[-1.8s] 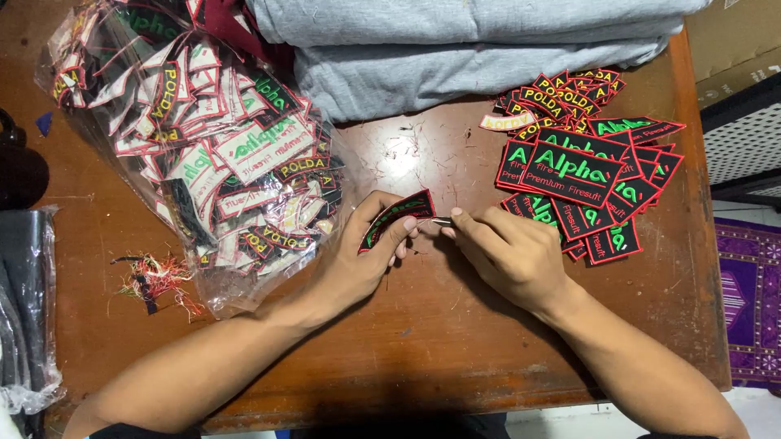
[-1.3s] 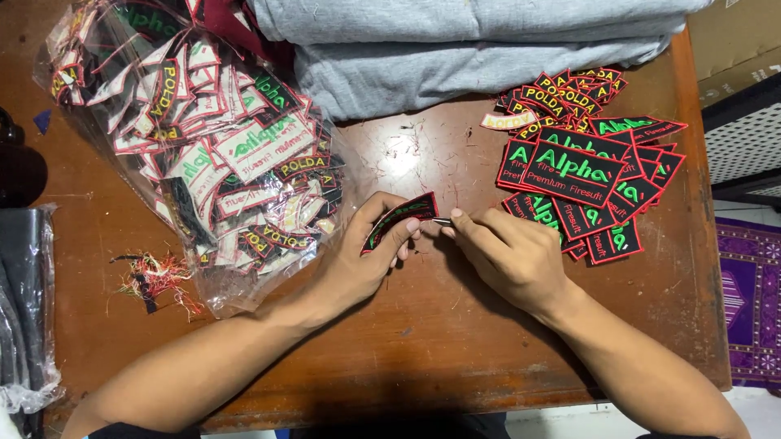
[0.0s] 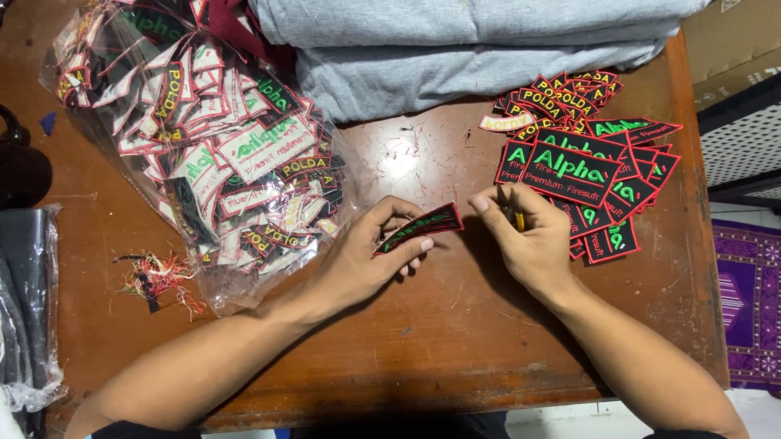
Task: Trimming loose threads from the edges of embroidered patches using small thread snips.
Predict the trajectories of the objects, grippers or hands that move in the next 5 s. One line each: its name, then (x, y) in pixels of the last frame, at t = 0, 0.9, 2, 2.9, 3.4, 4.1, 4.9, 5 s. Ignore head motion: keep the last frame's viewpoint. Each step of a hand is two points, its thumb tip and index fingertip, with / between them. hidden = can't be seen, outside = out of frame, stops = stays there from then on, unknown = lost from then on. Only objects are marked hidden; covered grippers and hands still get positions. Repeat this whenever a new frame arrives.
black Alpha patch with red border: (419, 226) (398, 216) (404, 218) (402, 215) (441, 194) (524, 158) (437, 192) (429, 190)
yellow-handled thread snips: (514, 211) (461, 222) (454, 219) (443, 230) (506, 227) (576, 215) (507, 212) (506, 213)
left hand: (433, 246)/(431, 222) (406, 222)/(420, 211) (408, 223)/(421, 211) (412, 220)/(420, 209) (421, 230)/(425, 219) (393, 208)/(410, 192) (413, 219)/(414, 203) (410, 217)/(407, 201)
right hand: (480, 201)/(476, 201) (457, 227)/(457, 212) (464, 225)/(461, 221) (452, 236)/(444, 226) (473, 217)/(476, 210) (572, 171)/(555, 174) (478, 207)/(489, 191) (488, 198)/(495, 181)

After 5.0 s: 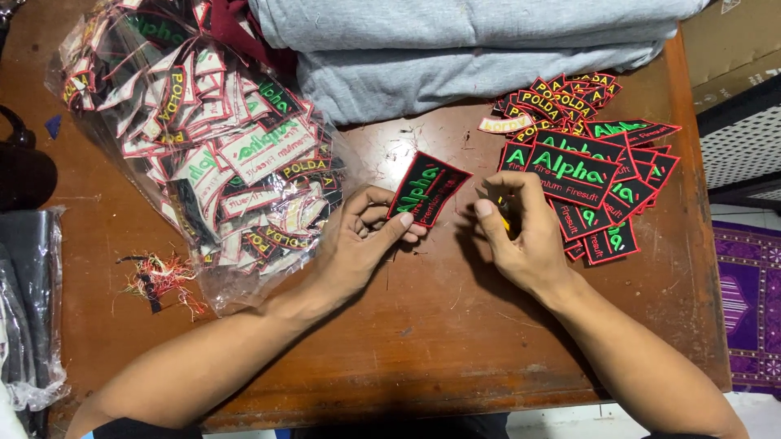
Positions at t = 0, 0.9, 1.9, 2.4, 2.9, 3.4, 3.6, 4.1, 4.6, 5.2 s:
black Alpha patch with red border: (427, 191) (403, 179) (413, 184) (420, 189) (419, 186) (418, 186) (413, 186) (437, 198) (428, 201) (422, 207)
yellow-handled thread snips: (504, 215) (467, 214) (460, 222) (467, 224) (466, 225) (464, 227) (452, 240) (467, 211) (474, 210) (489, 217)
left hand: (409, 218)/(406, 203) (403, 211)/(394, 214) (408, 218)/(395, 217) (408, 221)/(400, 221) (411, 221)/(402, 222) (406, 222)/(398, 221) (404, 220)/(397, 215) (404, 221)/(404, 210) (401, 220)/(412, 208) (416, 214)/(410, 213)
right hand: (486, 199)/(494, 182) (458, 217)/(452, 201) (459, 230)/(450, 214) (457, 228)/(450, 217) (458, 227)/(450, 219) (453, 231)/(446, 224) (447, 247)/(441, 229) (462, 218)/(453, 198) (471, 213)/(454, 198) (476, 226)/(468, 212)

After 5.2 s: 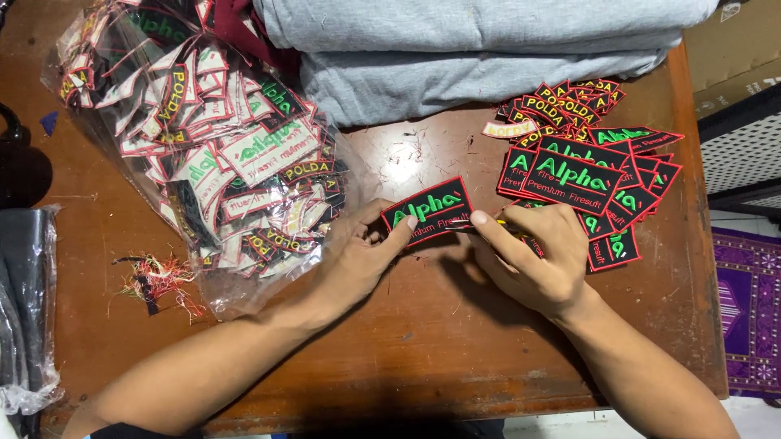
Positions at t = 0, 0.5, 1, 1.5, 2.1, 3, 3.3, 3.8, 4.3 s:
yellow-handled thread snips: (495, 223) (469, 220) (467, 220) (466, 224) stops
right hand: (481, 232)/(475, 218) (465, 230)/(455, 217) (461, 231)/(449, 216) (467, 231)/(449, 221) (468, 234)/(447, 228) (468, 242)/(447, 232) (468, 236)/(449, 228) stops

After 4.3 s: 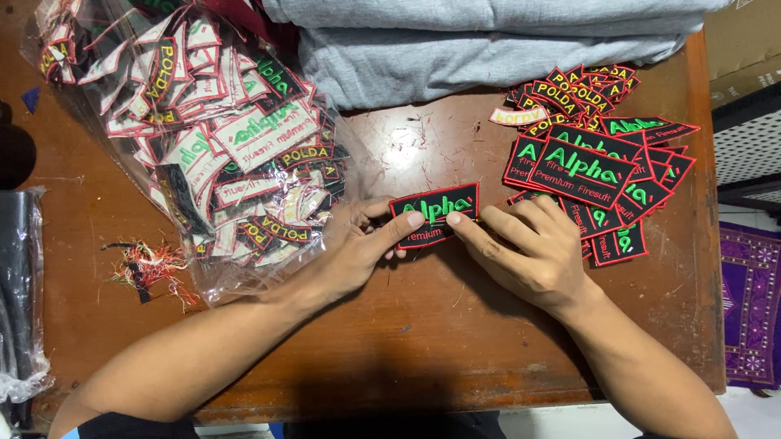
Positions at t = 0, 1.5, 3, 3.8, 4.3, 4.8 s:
black Alpha patch with red border: (433, 216) (435, 211) (436, 217) (449, 231) (453, 240) (449, 249)
yellow-handled thread snips: (472, 221) (473, 221) (471, 228) (510, 210) (506, 217) (499, 224)
left hand: (422, 219)/(426, 222) (424, 216)/(425, 221) (424, 222)/(425, 225) (432, 231)/(436, 229) (404, 202)/(414, 212) (418, 223)/(426, 222)
right hand: (470, 225)/(453, 216) (468, 229)/(453, 221) (469, 240)/(448, 229) (466, 221)/(474, 212) (474, 226)/(482, 236) (469, 234)/(479, 245)

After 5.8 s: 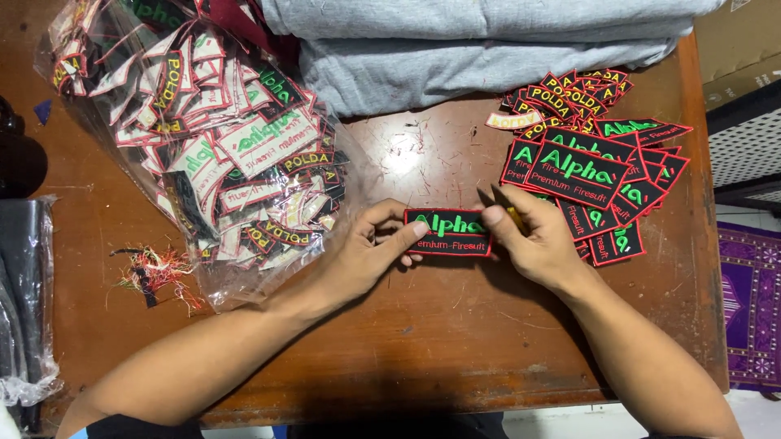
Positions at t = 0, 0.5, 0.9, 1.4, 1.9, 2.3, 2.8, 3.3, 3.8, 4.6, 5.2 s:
black Alpha patch with red border: (449, 232) (443, 247) (442, 246) (442, 247) (444, 248) (443, 249) (443, 252) (443, 252) (446, 251) (440, 255) (440, 255)
yellow-handled thread snips: (506, 210) (468, 221) (466, 221) (459, 227) (458, 226) (459, 227) (456, 229) (455, 228) (464, 217) (453, 230) (453, 230)
left hand: (420, 230)/(423, 226) (428, 227)/(434, 223) (423, 229)/(433, 226) (422, 230)/(435, 227) (423, 230)/(434, 227) (422, 231)/(433, 228) (424, 234)/(435, 229) (423, 234)/(436, 231) (419, 233)/(432, 228) (427, 237)/(439, 230) (425, 237)/(439, 230)
right hand: (486, 212)/(475, 224) (471, 223)/(455, 198) (466, 226)/(452, 207) (461, 230)/(447, 213) (459, 227)/(445, 212) (459, 231)/(446, 214) (456, 232)/(442, 215) (454, 231)/(441, 216) (465, 220)/(455, 203) (453, 234)/(441, 217) (453, 235)/(442, 219)

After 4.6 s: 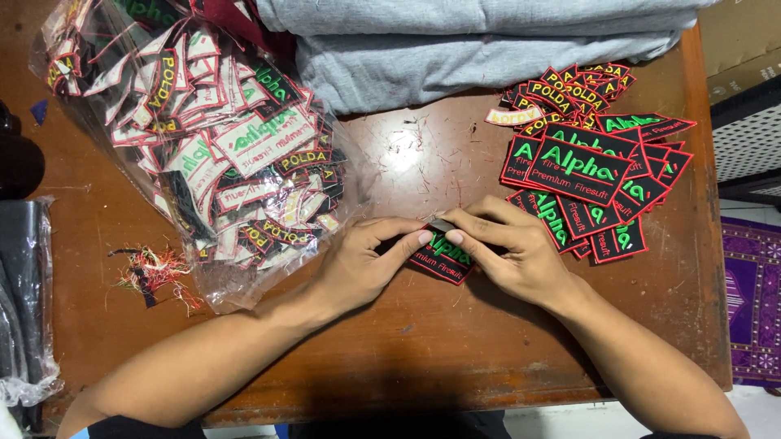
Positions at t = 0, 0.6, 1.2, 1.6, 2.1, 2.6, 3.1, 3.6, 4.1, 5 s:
black Alpha patch with red border: (438, 254) (438, 254) (435, 230) (442, 228) (444, 234) (442, 228) stops
yellow-handled thread snips: (451, 228) (451, 228) (470, 219) (471, 222) (473, 221) (472, 224) (466, 228) stops
left hand: (425, 236)/(437, 228) (423, 235)/(437, 228) (411, 218)/(422, 213) (417, 229)/(427, 213) (413, 227)/(423, 213) (407, 219)/(416, 207) (414, 227)/(421, 212) (407, 224)/(414, 210) (408, 226)/(411, 219) (410, 225)/(413, 216)
right hand: (451, 232)/(439, 215) (451, 233)/(440, 217) (462, 222)/(455, 207) (462, 222)/(453, 205) (465, 220)/(454, 205) (465, 225)/(458, 208) (459, 227)/(448, 210) (453, 232)/(442, 214) stops

